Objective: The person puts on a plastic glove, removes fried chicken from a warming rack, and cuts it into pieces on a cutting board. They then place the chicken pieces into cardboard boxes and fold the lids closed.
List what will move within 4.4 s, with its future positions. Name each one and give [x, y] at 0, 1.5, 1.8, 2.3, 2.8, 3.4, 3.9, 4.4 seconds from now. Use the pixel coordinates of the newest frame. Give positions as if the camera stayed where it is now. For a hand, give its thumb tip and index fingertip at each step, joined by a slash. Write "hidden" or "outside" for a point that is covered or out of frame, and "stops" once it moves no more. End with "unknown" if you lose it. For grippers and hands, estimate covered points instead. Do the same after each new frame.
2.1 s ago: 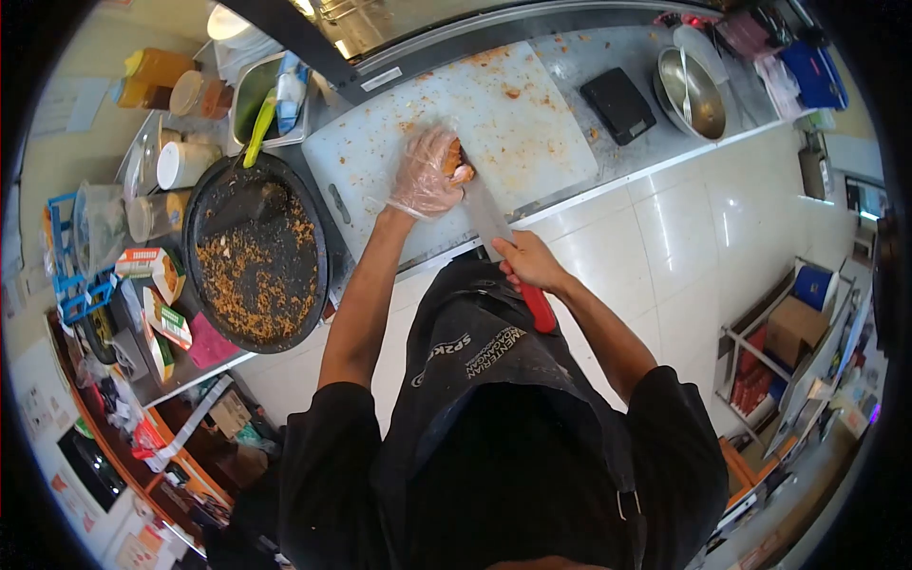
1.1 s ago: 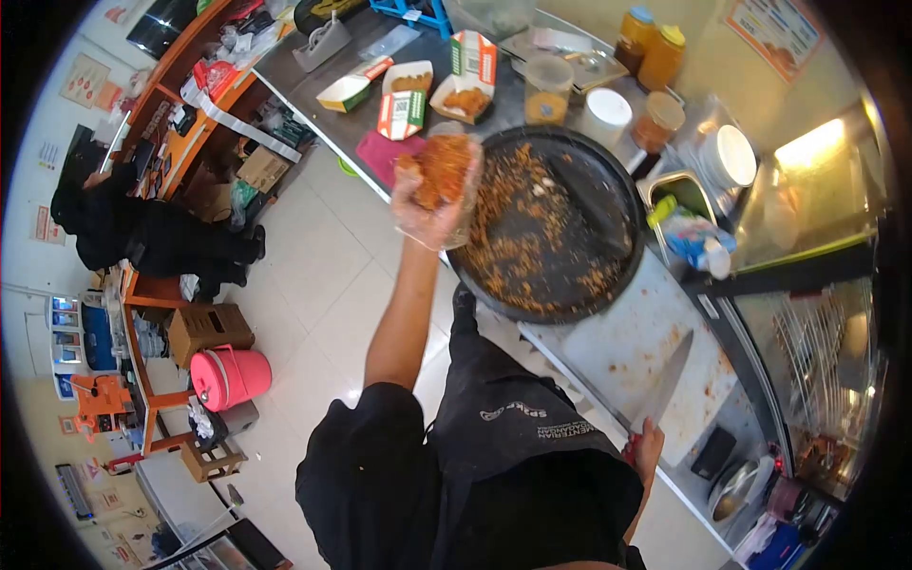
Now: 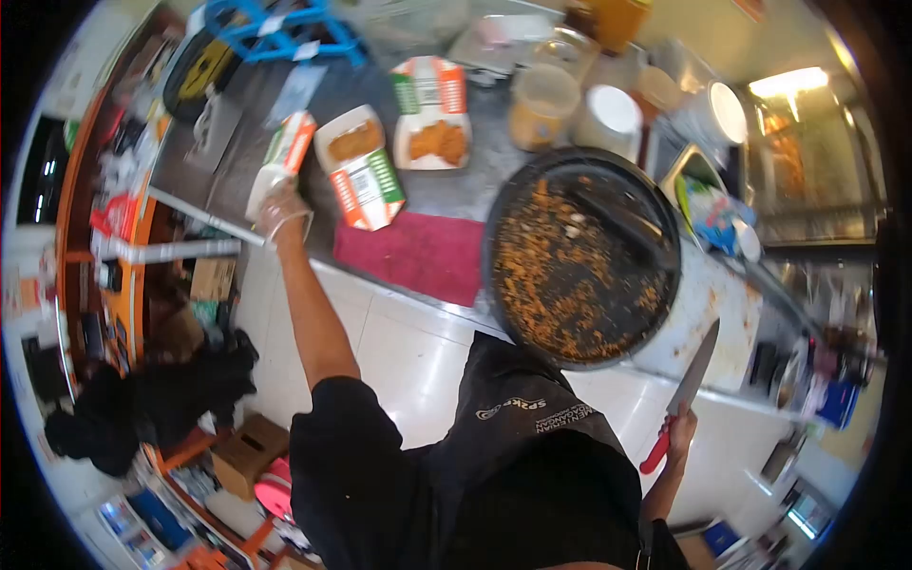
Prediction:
red-handled knife: [685, 392] [753, 366] stops
white, orange and green cardboard box: hidden hidden hidden hidden hidden [696, 302] [742, 462] [760, 340]
yellow and white cardboard box: hidden [677, 338] [677, 338] [677, 338] [689, 343] [692, 354] hidden hidden
left hand: [291, 189]/[289, 189] [689, 410]/[688, 402] [667, 401]/[661, 394] [652, 402]/[644, 394] [659, 394]/[651, 387] [663, 397]/[656, 391] [746, 464]/[742, 455] [797, 443]/[804, 416]
right hand: [686, 399]/[673, 412] [743, 415]/[740, 412] [696, 352]/[699, 348] [693, 319]/[698, 315] [698, 322]/[703, 322] [702, 340]/[712, 341] [736, 484]/[741, 470] [785, 378]/[768, 369]

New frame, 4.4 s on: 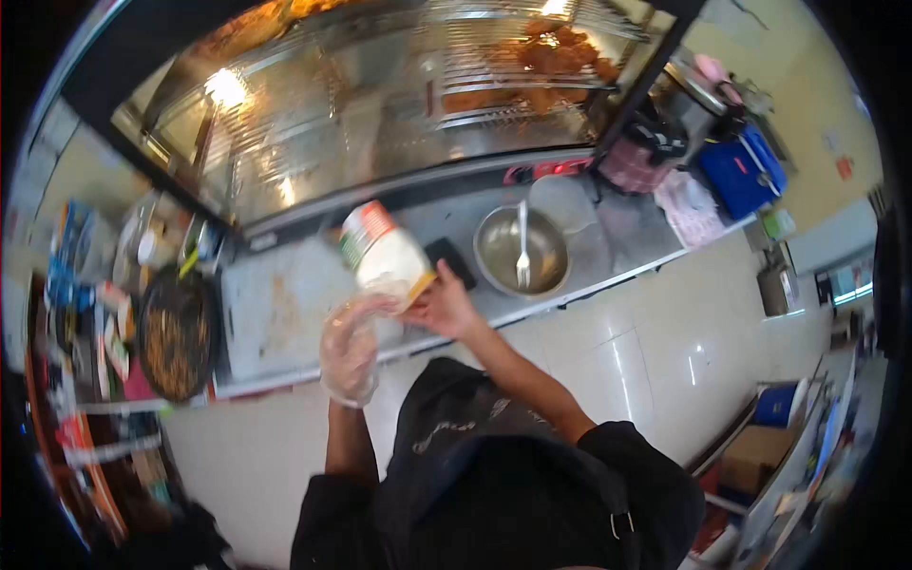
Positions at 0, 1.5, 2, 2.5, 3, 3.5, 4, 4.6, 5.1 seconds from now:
red-handled knife: [400, 289] [400, 289] [400, 289] [400, 289] [400, 289] [400, 289] [373, 275] [304, 316] [305, 328]
fried chicken cutlet: hidden hidden hidden [510, 41] [251, 316] [259, 319] stops
white, orange and green cardboard box: [386, 256] [341, 278] [341, 278] [341, 278] [341, 278] [397, 245] [408, 229] stops
left hand: [379, 344]/[384, 290] outside outside [488, 73]/[476, 42] [243, 323]/[254, 333] [255, 348]/[233, 344] [266, 361]/[246, 336] [221, 309]/[212, 301] [284, 280]/[279, 275]
right hand: [445, 259]/[406, 275] [620, 247]/[606, 248] [629, 249]/[615, 250] [610, 243]/[595, 244] [403, 281]/[409, 266] [435, 221]/[448, 214] [404, 308]/[393, 279] [316, 331]/[326, 329] [316, 340]/[319, 338]

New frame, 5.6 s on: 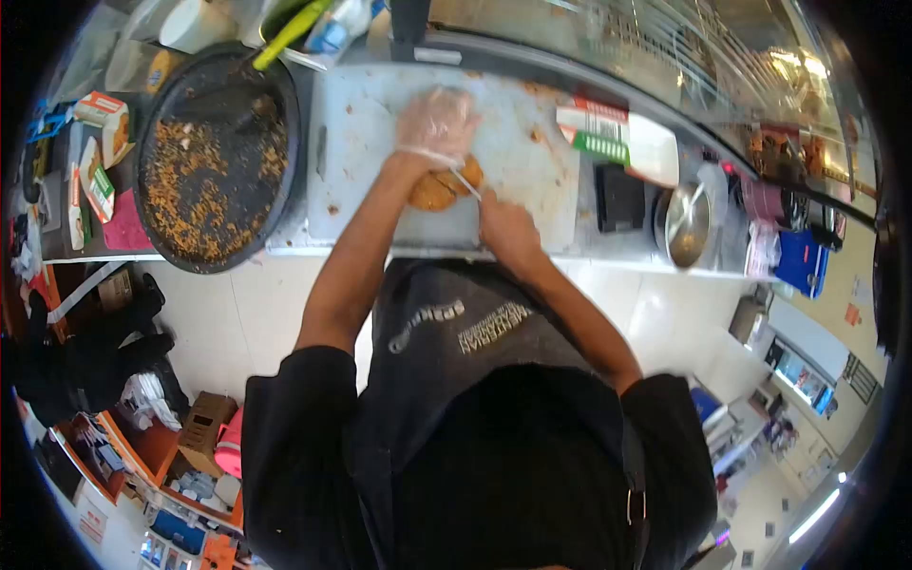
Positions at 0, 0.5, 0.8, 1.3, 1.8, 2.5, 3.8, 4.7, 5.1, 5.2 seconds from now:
red-handled knife: [469, 187] [480, 179] [479, 186] [447, 206] [434, 219] [438, 213] [510, 244] [552, 214] stops
fried chicken cutlet: [445, 184] [445, 184] [445, 184] [445, 184] [445, 184] [445, 184] [446, 151] [391, 189] [430, 200] [453, 167]
white, orange and green cardboard box: [618, 140] [618, 140] [618, 140] [618, 140] [618, 140] [618, 140] [618, 140] [614, 137] [487, 154] [459, 146]
left hand: [477, 121]/[460, 111] [490, 108]/[472, 99] [483, 110]/[460, 105] [452, 134]/[434, 129] [431, 137]/[415, 129] [366, 133]/[363, 115] [455, 164]/[448, 117] [337, 196]/[400, 141] [379, 217]/[445, 126] [417, 161]/[461, 113]
right hand: [485, 209]/[491, 206] [500, 203]/[502, 199] [498, 217]/[502, 213] [472, 228]/[474, 224] [462, 241]/[465, 236] [459, 229]/[467, 225] [490, 255]/[489, 266] [674, 163]/[678, 165] [552, 171]/[565, 140] [514, 161]/[528, 126]

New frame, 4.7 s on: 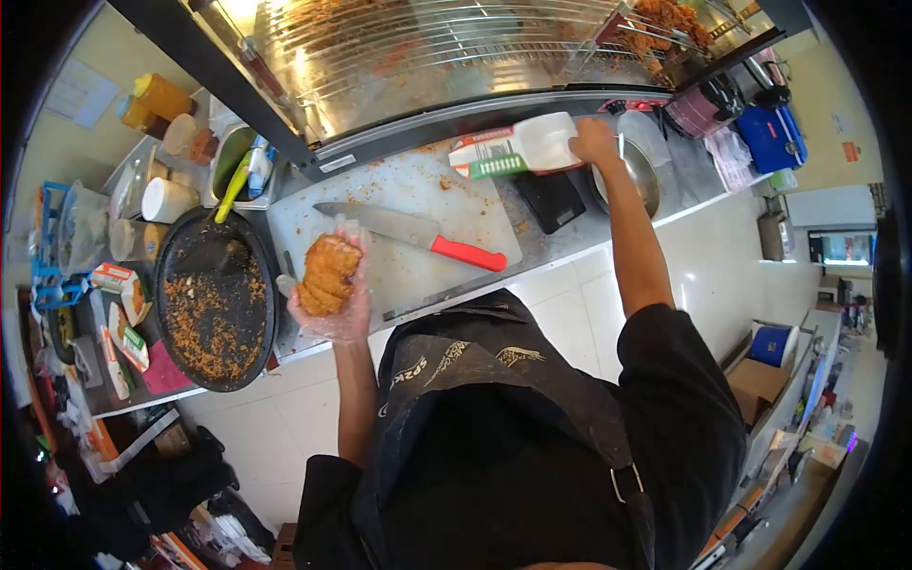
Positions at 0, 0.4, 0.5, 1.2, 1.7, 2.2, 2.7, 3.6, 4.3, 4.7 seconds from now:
fried chicken cutlet: [329, 274] [328, 264] [350, 238] [369, 207] [358, 222] [355, 229] [256, 327] [106, 415] [109, 380] [109, 380]
white, orange and green cardboard box: [517, 148] [410, 219] [386, 223] [336, 222] [331, 241] [325, 254] [230, 343] [107, 428] [108, 389] [108, 389]
left hand: [290, 290]/[323, 238] [288, 283]/[319, 213] [311, 243]/[340, 199] [347, 261]/[354, 275] [358, 258]/[362, 247] [350, 273]/[361, 266] [254, 363]/[254, 354] [111, 432]/[110, 423] [96, 406]/[99, 386] [132, 434]/[122, 391]
right hand: [576, 136]/[583, 135] [460, 205]/[464, 175] [424, 213]/[429, 180] [426, 191]/[419, 183] [414, 178]/[408, 172] [421, 184]/[414, 182] [364, 233]/[360, 229] [147, 365]/[146, 361] [138, 402]/[140, 399] [161, 496]/[145, 452]

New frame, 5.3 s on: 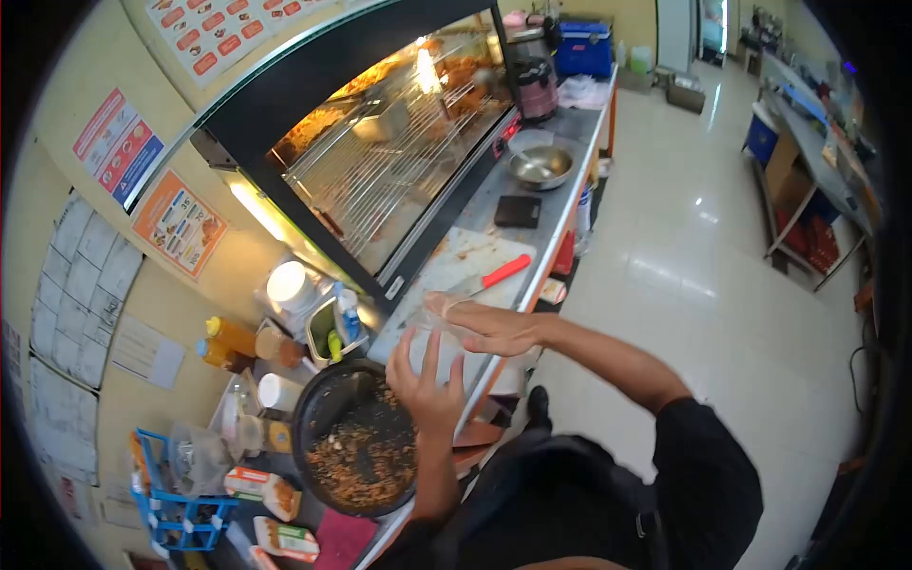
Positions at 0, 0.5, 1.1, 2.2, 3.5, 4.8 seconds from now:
white, orange and green cardboard box: outside outside outside outside outside [284, 560]
white, orange and green cardboard box: [286, 539] [286, 539] [286, 539] [286, 539] [276, 531] [253, 513]
sliding glass warmer door: [392, 178] [402, 134] [454, 93] hidden hidden hidden
left hand: [455, 360]/[445, 336] [427, 288]/[411, 271] [538, 404]/[535, 413] [554, 564]/outside outside outside/[257, 567]
right hand: [459, 342]/[436, 314] [466, 157]/[464, 146] [487, 94]/[481, 85] [585, 563]/outside [301, 552]/[280, 538] [272, 543]/[263, 539]

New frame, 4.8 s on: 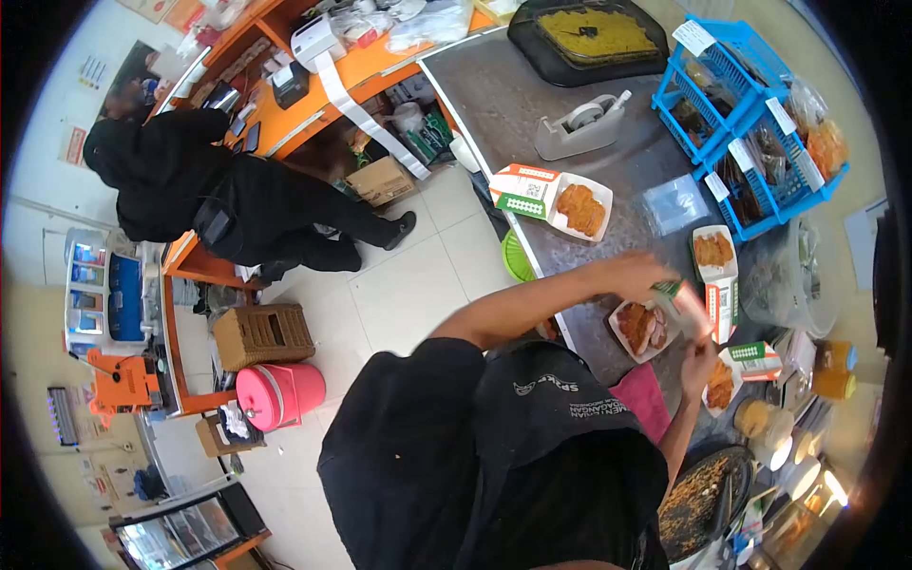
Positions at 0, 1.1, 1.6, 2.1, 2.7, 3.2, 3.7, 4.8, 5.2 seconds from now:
white, orange and green cardboard box: [656, 321] [642, 329] [641, 328] [651, 332] [661, 330] [666, 327] [668, 325] [681, 324] [677, 318]
left hand: [653, 298]/[671, 287] [627, 314]/[619, 287] [629, 311]/[617, 282] [630, 350]/[658, 322] [638, 354]/[665, 324] [643, 359]/[670, 325] [638, 348]/[670, 324] [658, 341]/[687, 306] [671, 310]/[673, 305]
right hand: [688, 341]/[698, 322] [630, 357]/[666, 337] [628, 356]/[664, 335] [636, 352]/[656, 348] [641, 364]/[647, 354] [646, 356]/[649, 350] [655, 353]/[663, 347] [671, 330]/[684, 323] [659, 333]/[692, 322]

